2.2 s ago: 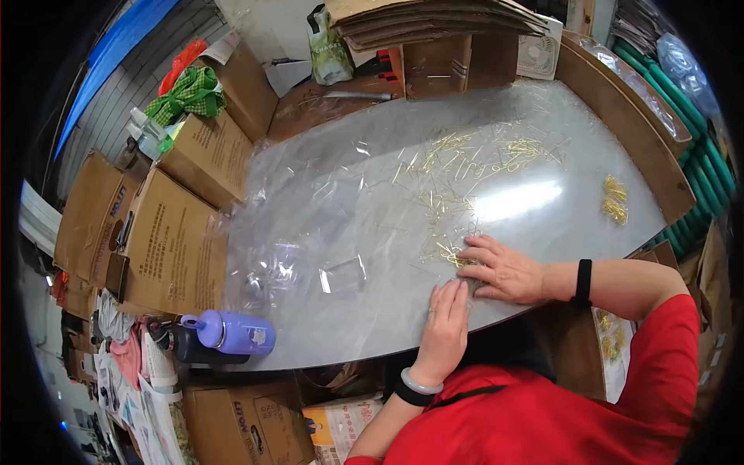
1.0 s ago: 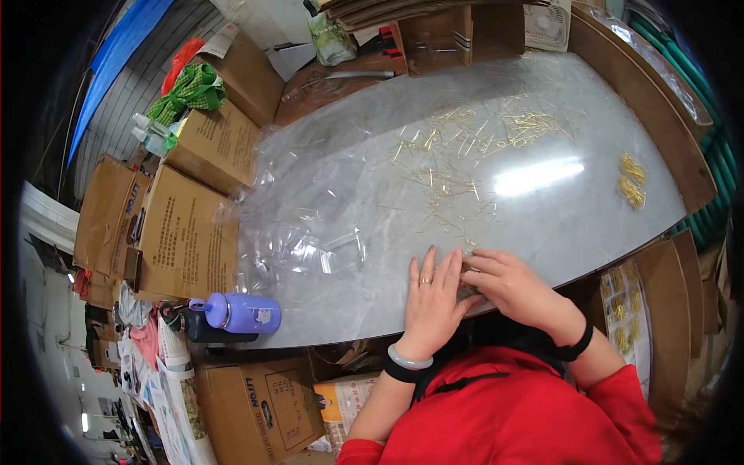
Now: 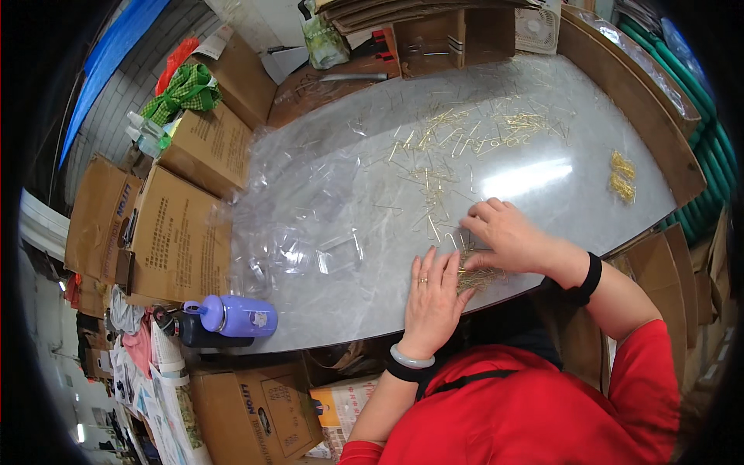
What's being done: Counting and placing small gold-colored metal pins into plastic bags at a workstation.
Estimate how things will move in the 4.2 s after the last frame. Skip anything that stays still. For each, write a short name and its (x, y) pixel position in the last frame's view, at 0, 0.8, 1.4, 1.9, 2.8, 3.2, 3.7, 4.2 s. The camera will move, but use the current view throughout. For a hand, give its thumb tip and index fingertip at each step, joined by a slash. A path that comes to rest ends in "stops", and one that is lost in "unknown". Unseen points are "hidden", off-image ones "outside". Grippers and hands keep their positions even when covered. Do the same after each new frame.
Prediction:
bunch of gold pins: (472, 274) (470, 269) (465, 270) (443, 277) (461, 273) (459, 276) (468, 269) (483, 267)
left hand: (471, 290)/(455, 251) (462, 289)/(452, 252) (465, 293)/(447, 250) (439, 299)/(419, 267) (452, 295)/(440, 261) (455, 287)/(439, 256) (457, 288)/(443, 255) (480, 288)/(471, 251)
right hand: (471, 259)/(468, 228) (477, 283)/(476, 230) (475, 283)/(470, 249) (463, 287)/(452, 268) (473, 296)/(465, 257) (476, 295)/(462, 270) (475, 286)/(466, 253) (494, 285)/(480, 255)

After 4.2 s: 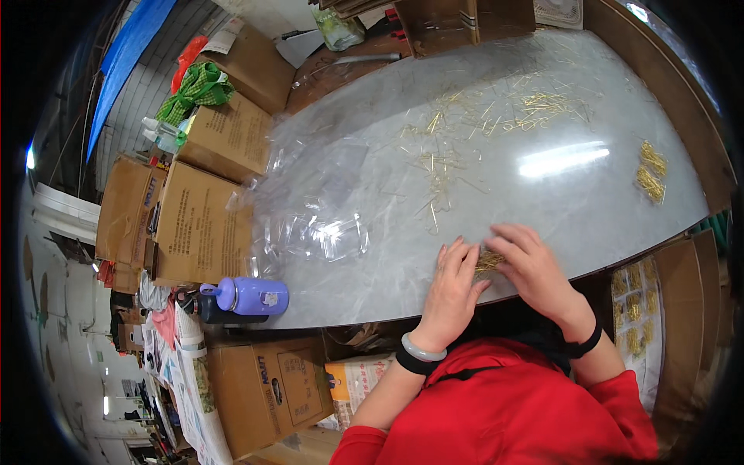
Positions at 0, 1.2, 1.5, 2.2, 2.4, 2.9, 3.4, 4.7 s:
bunch of gold pins: (487, 260) (464, 274) (469, 264) (490, 263) (484, 266) (474, 274) (475, 277) (469, 266)
clear plastic blister tray: (346, 237) (346, 237) (346, 237) (346, 237) (346, 237) (346, 237) (346, 237) (433, 324)
left hand: (483, 281)/(475, 244) (456, 288)/(448, 267) (464, 289)/(457, 251) (476, 279)/(474, 246) (473, 287)/(475, 247) (470, 278)/(464, 241) (471, 288)/(473, 247) (418, 321)/(412, 296)
right hand: (498, 280)/(484, 248) (486, 286)/(468, 256) (493, 279)/(474, 247) (503, 283)/(501, 244) (480, 287)/(492, 239) (490, 279)/(475, 250) (497, 281)/(479, 259) (497, 271)/(484, 258)

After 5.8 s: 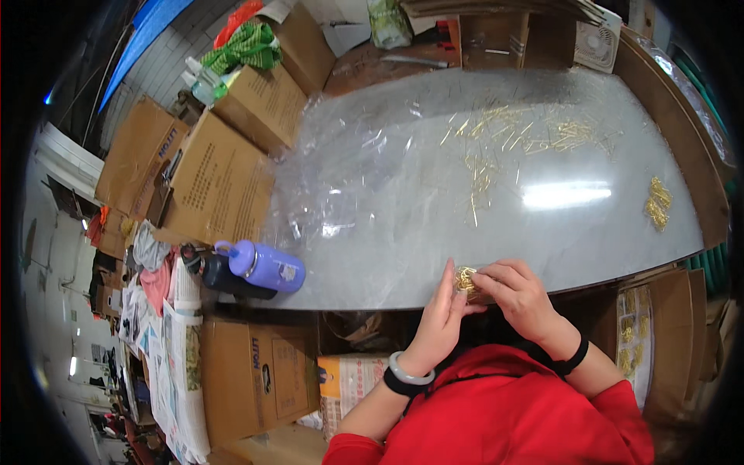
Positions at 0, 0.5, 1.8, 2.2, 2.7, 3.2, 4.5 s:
bunch of gold pins: (466, 280) (480, 272) (490, 275) (493, 277) (448, 258) (425, 245) (425, 245)
clear plastic blister tray: (467, 284) (479, 275) (488, 277) (492, 276) (447, 257) (425, 245) (425, 245)
bunch of gold pins: hidden hidden hidden (502, 127) (494, 155) (511, 188) (516, 241)
left hand: (463, 296)/(451, 260) (471, 288)/(463, 258) (481, 289)/(479, 262) (485, 294)/(482, 267) (444, 274)/(438, 249) (486, 300)/(483, 272) (503, 285)/(510, 252)
right hand: (491, 297)/(479, 277) (494, 279)/(483, 257) (496, 271)/(498, 258) (460, 209)/(462, 167) (497, 214)/(494, 178) (525, 248)/(527, 219) (526, 221)/(530, 206)

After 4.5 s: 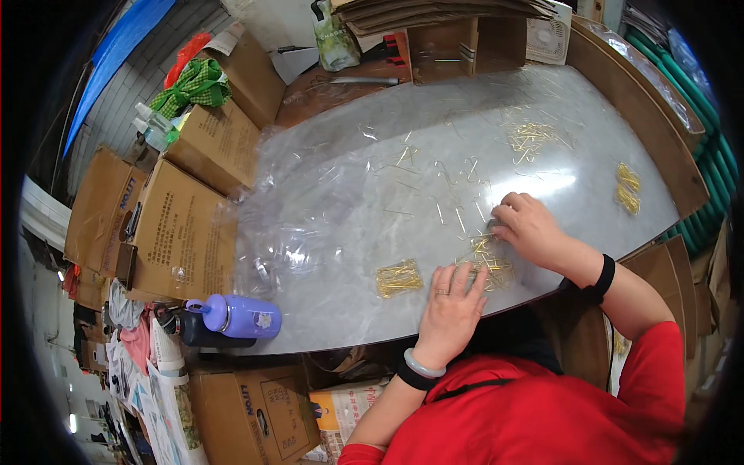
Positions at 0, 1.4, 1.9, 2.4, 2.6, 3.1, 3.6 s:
bunch of gold pins: (488, 260) (477, 263) (487, 272) (494, 271) (498, 274) stops
left hand: (481, 302)/(483, 269) (488, 296)/(465, 260) (483, 296)/(462, 266) (485, 300)/(470, 259) (484, 301)/(470, 261) (474, 299)/(463, 257) (478, 295)/(473, 255)
right hand: (496, 234)/(498, 218) (489, 237)/(483, 227) (483, 257)/(467, 253) (497, 301)/(485, 259) (494, 292)/(492, 241) (510, 286)/(489, 258) (497, 282)/(489, 250)

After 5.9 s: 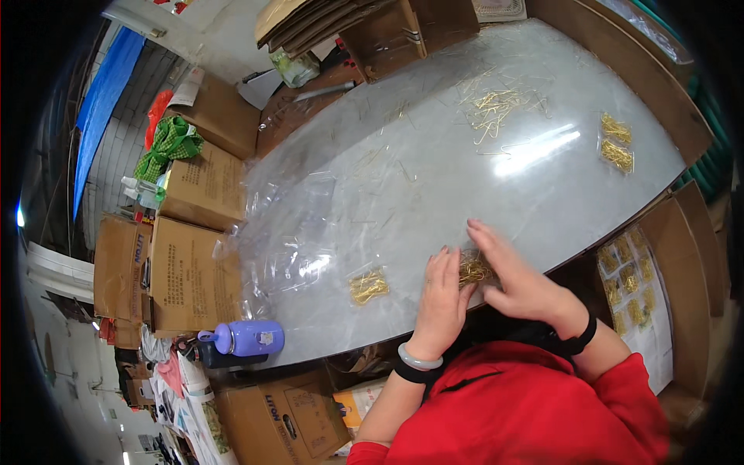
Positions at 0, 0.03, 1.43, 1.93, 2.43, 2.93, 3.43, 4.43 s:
bunch of gold pins: (472, 270) (470, 269) (458, 278) (464, 280) (452, 268) (458, 269) (463, 270) (455, 282)
left hand: (469, 285)/(456, 249) (468, 285)/(455, 248) (456, 302)/(432, 259) (465, 293)/(454, 253) (455, 282)/(447, 249) (439, 278)/(434, 252) (467, 295)/(447, 254) (452, 304)/(441, 257)
right hand: (487, 281)/(472, 230) (486, 280)/(472, 228) (472, 297)/(452, 260) (473, 290)/(455, 264) (468, 278)/(450, 255) (437, 286)/(429, 263) (485, 282)/(460, 247) (474, 296)/(446, 266)

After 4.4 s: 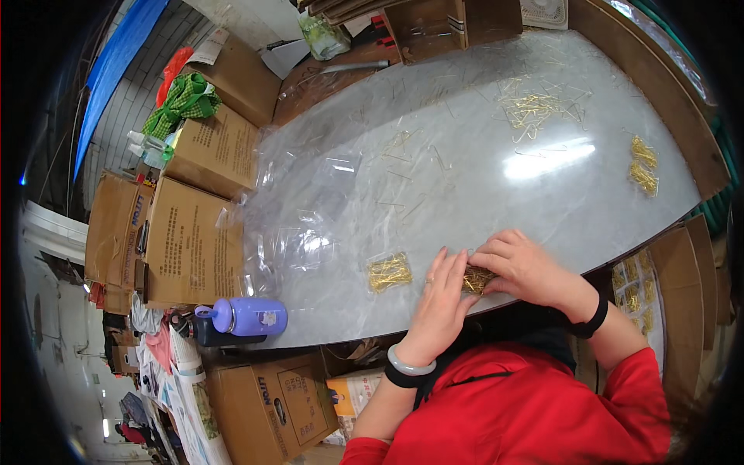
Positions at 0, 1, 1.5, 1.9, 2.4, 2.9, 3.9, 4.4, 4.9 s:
bunch of gold pins: (477, 278) (476, 278) (464, 273) (464, 270) (469, 277) (471, 273) (496, 236) (495, 240) (495, 251)
clear plastic blister tray: hidden hidden hidden hidden hidden hidden hidden (326, 231) (473, 349)
left hand: (470, 300)/(466, 251) (473, 291)/(462, 248) (468, 294)/(441, 240) (459, 290)/(446, 248) (461, 302)/(447, 265) (457, 295)/(449, 269) (331, 212)/(307, 197) (307, 212)/(316, 197) (435, 336)/(461, 322)
right hand: (493, 294)/(470, 260) (488, 293)/(480, 257) (470, 315)/(472, 255) (488, 283)/(470, 255) (499, 283)/(476, 252) (497, 282)/(476, 262) (519, 243)/(507, 223) (519, 246)/(508, 230) (524, 255)/(504, 238)

